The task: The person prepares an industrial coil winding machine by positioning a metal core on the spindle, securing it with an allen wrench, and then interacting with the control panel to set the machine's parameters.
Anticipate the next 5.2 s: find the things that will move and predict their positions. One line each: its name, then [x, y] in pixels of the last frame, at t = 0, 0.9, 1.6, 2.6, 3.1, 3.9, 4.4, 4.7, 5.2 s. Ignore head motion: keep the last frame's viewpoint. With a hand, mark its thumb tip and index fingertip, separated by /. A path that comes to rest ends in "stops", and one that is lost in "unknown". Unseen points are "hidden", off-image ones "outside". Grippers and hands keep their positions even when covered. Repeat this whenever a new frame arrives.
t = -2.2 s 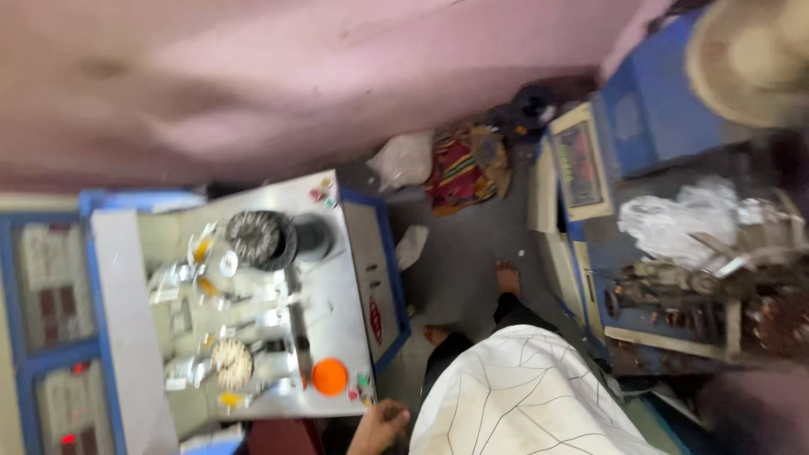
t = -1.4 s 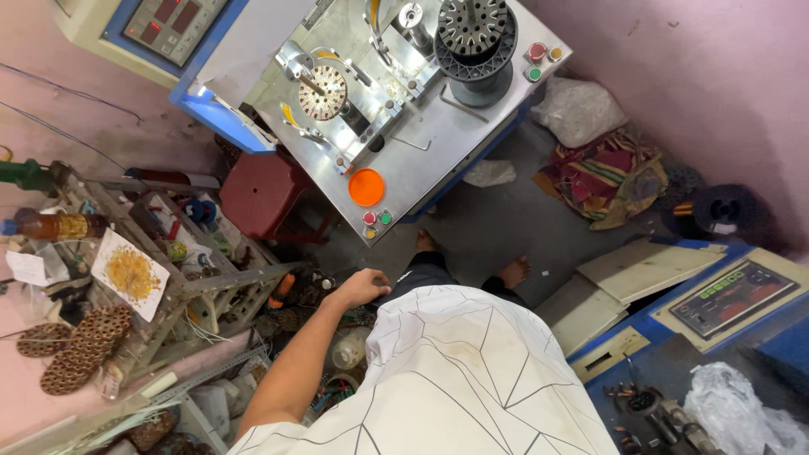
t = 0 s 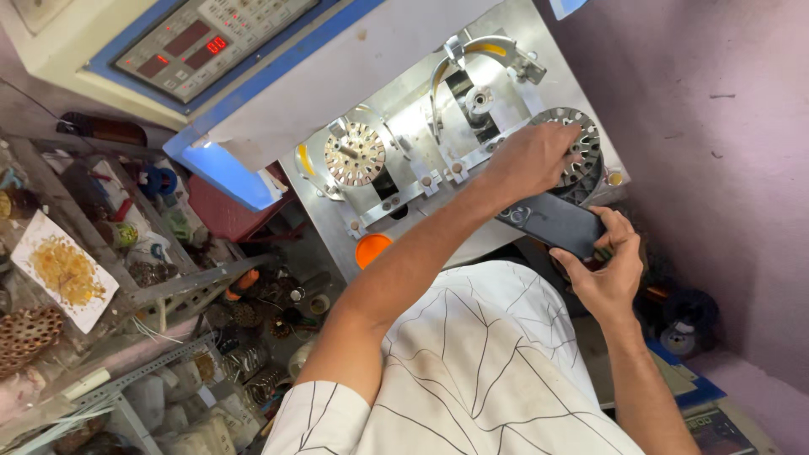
dark smartphone: [551, 221] [571, 193] [571, 180] [590, 176] stops
silver slotted metal core: [569, 142] [504, 86] [500, 77] [505, 92] stops
curved metal guide arm with yellow strip: [313, 174] [313, 174] [313, 174] [313, 174] [313, 174] [303, 205] [313, 203] [331, 189] [342, 180]
left hand: [581, 157]/[572, 137] [504, 95]/[499, 87] [510, 91]/[504, 83] [472, 217]/[470, 189] [333, 196]/[348, 194] [352, 191]/[356, 188] [351, 176]/[362, 163] [350, 177]/[365, 166] [352, 172]/[364, 170]
right hand: [553, 251]/[599, 227] [578, 223]/[620, 200] [576, 215]/[621, 178] [499, 215]/[482, 219] [418, 252]/[419, 240] [340, 210]/[352, 203] [346, 227]/[356, 195] [353, 216]/[359, 194] [413, 218]/[416, 207]

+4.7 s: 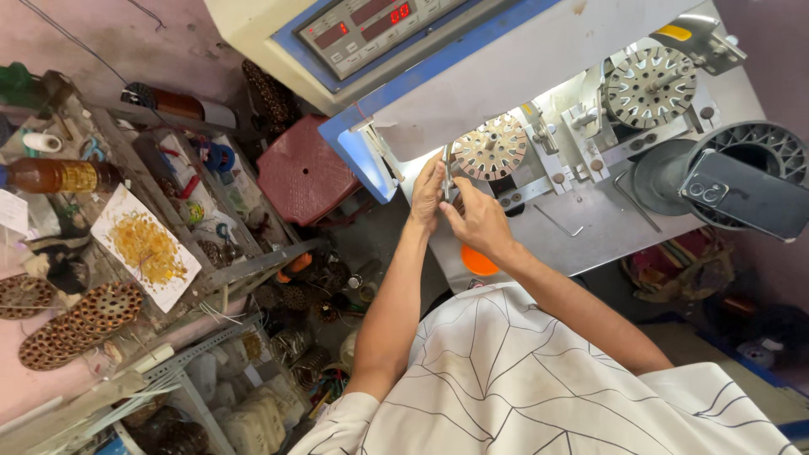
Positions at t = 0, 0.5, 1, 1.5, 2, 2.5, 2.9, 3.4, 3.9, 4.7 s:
large allen wrench: [635, 202] [635, 202] [635, 202] [578, 204] [595, 215] [498, 206] [504, 223] [496, 200] [508, 199] [488, 198]
curved metal guide arm with yellow strip: [447, 174] [445, 171] [432, 172] [420, 179] [440, 186] [451, 203] [456, 208] [456, 199] [458, 193] [463, 190]
left hand: [439, 162]/[450, 152] [436, 156]/[447, 156] [402, 165]/[422, 159] [389, 160]/[415, 151] [424, 167]/[435, 166] [425, 188]/[440, 186] [428, 187]/[439, 182] [432, 185]/[448, 183] [429, 180]/[446, 178] [437, 173]/[456, 168]
right hand: [442, 206]/[452, 183] [505, 216]/[510, 204] [536, 226]/[541, 215] [582, 228]/[587, 220] [574, 227]/[589, 218] [484, 220]/[469, 212] [486, 215]/[468, 213] [479, 212]/[465, 209] [492, 210]/[477, 204] [474, 205]/[461, 202]

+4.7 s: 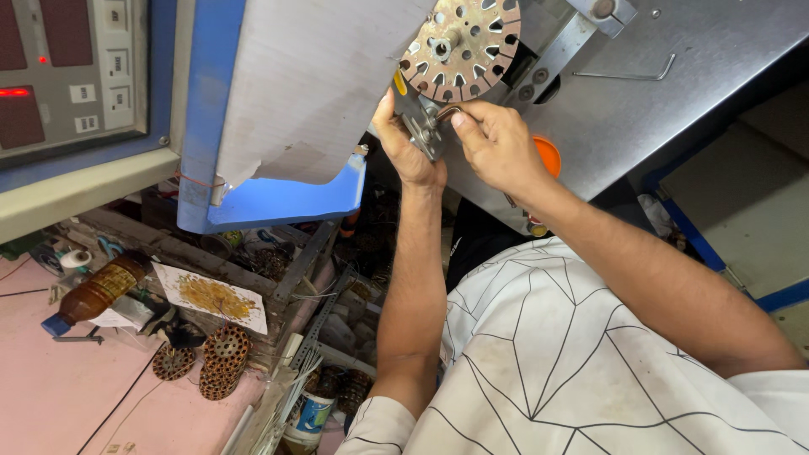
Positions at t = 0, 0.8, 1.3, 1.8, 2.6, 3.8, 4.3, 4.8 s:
large allen wrench: [455, 114] [462, 100] [456, 104] [455, 110] [455, 108] [456, 116] [451, 124] [466, 167]
left hand: [382, 98]/[410, 69] [380, 87]/[407, 62] [374, 105]/[400, 79] [373, 103]/[398, 83] [387, 119]/[409, 107] [386, 93]/[408, 86] [368, 88]/[389, 69] [369, 90]/[387, 78]
right hand: [456, 115]/[440, 116] [460, 112]/[450, 100] [453, 120]/[450, 116] [454, 122]/[443, 128] [461, 121]/[439, 127] [457, 121]/[438, 115] [447, 125]/[426, 120] [472, 240]/[459, 193]

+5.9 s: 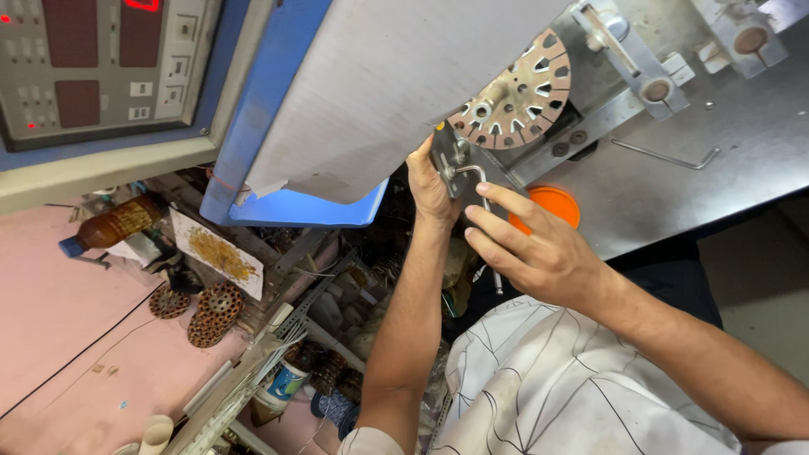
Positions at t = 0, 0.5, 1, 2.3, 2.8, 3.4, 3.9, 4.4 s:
large allen wrench: [487, 212] [524, 220] [494, 250] [418, 159] [424, 175] [428, 169] [423, 169] [424, 187]
curved metal guide arm with yellow strip: [450, 158] [465, 157] [450, 135] [425, 117] [423, 113] [424, 117] [422, 121] [426, 126]
left hand: [426, 139]/[449, 133] [438, 133]/[461, 119] [474, 127]/[454, 117] [420, 140]/[418, 94] [428, 142]/[400, 92] [436, 151]/[407, 95] [435, 151]/[405, 97] [428, 145]/[423, 108]
right hand: [492, 248]/[474, 232] [519, 265]/[495, 255] [480, 286]/[475, 253] [409, 180]/[421, 156] [403, 216]/[425, 190] [417, 233]/[439, 182] [397, 214]/[406, 183] [416, 203]/[418, 207]

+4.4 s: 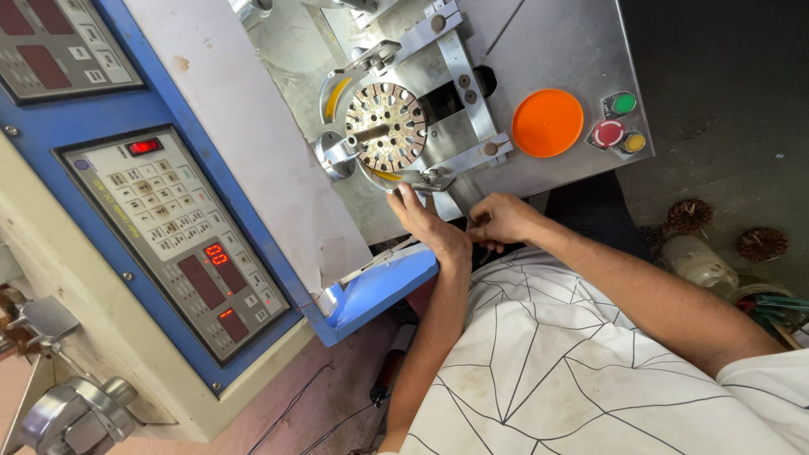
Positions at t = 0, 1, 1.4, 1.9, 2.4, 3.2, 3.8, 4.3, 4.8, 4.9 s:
large allen wrench: [465, 220] [460, 202] [460, 199] [455, 197] [470, 192] [456, 196] [463, 209] [461, 192] stops
curved metal guide arm with yellow strip: [399, 182] [402, 184] [400, 186] [393, 181] [396, 186] [397, 186] [414, 185] [423, 188] [417, 197] [415, 200]
left hand: [401, 190]/[397, 176] [393, 198]/[406, 183] [396, 198]/[403, 186] [392, 195]/[389, 178] [401, 194]/[395, 179] [393, 199]/[396, 177] [408, 192]/[420, 179] [421, 191]/[424, 174] [420, 199]/[420, 180] [420, 199]/[420, 178]
right hand: [469, 234]/[475, 236] [443, 204]/[453, 203] [466, 200]/[475, 187] [482, 199]/[490, 183] [495, 183]/[523, 156] [494, 195]/[480, 186] [492, 216]/[492, 214] [490, 222]/[491, 220] [475, 209]/[490, 181] [486, 203]/[491, 174]

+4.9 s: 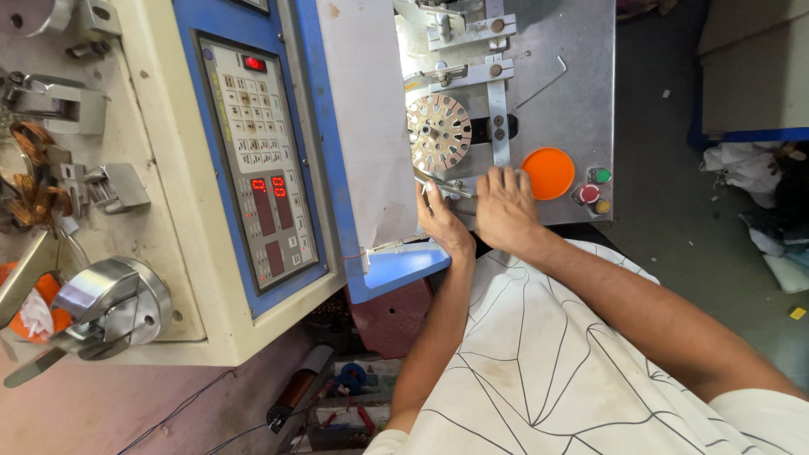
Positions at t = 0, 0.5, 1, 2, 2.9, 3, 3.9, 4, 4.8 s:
large allen wrench: [460, 192] [484, 185] [483, 191] [452, 201] [531, 172] [529, 163] [552, 61] [553, 55] [535, 86]
curved metal guide arm with yellow strip: [432, 181] [439, 178] [446, 178] [412, 167] [419, 176] stops
left hand: [428, 184]/[426, 167] [431, 182]/[432, 167] [441, 179]/[437, 162] [441, 191]/[425, 184] [493, 157]/[510, 151] [487, 147]/[505, 138] [485, 64]/[497, 58] [481, 60]/[482, 53] [480, 90]/[478, 80]
right hand: [480, 203]/[490, 177] [501, 185]/[494, 166] [497, 182]/[503, 173] [470, 213]/[473, 209] [559, 184]/[550, 169] [559, 177]/[546, 164] [448, 90]/[402, 51] [449, 91]/[401, 58] [464, 95]/[403, 75]

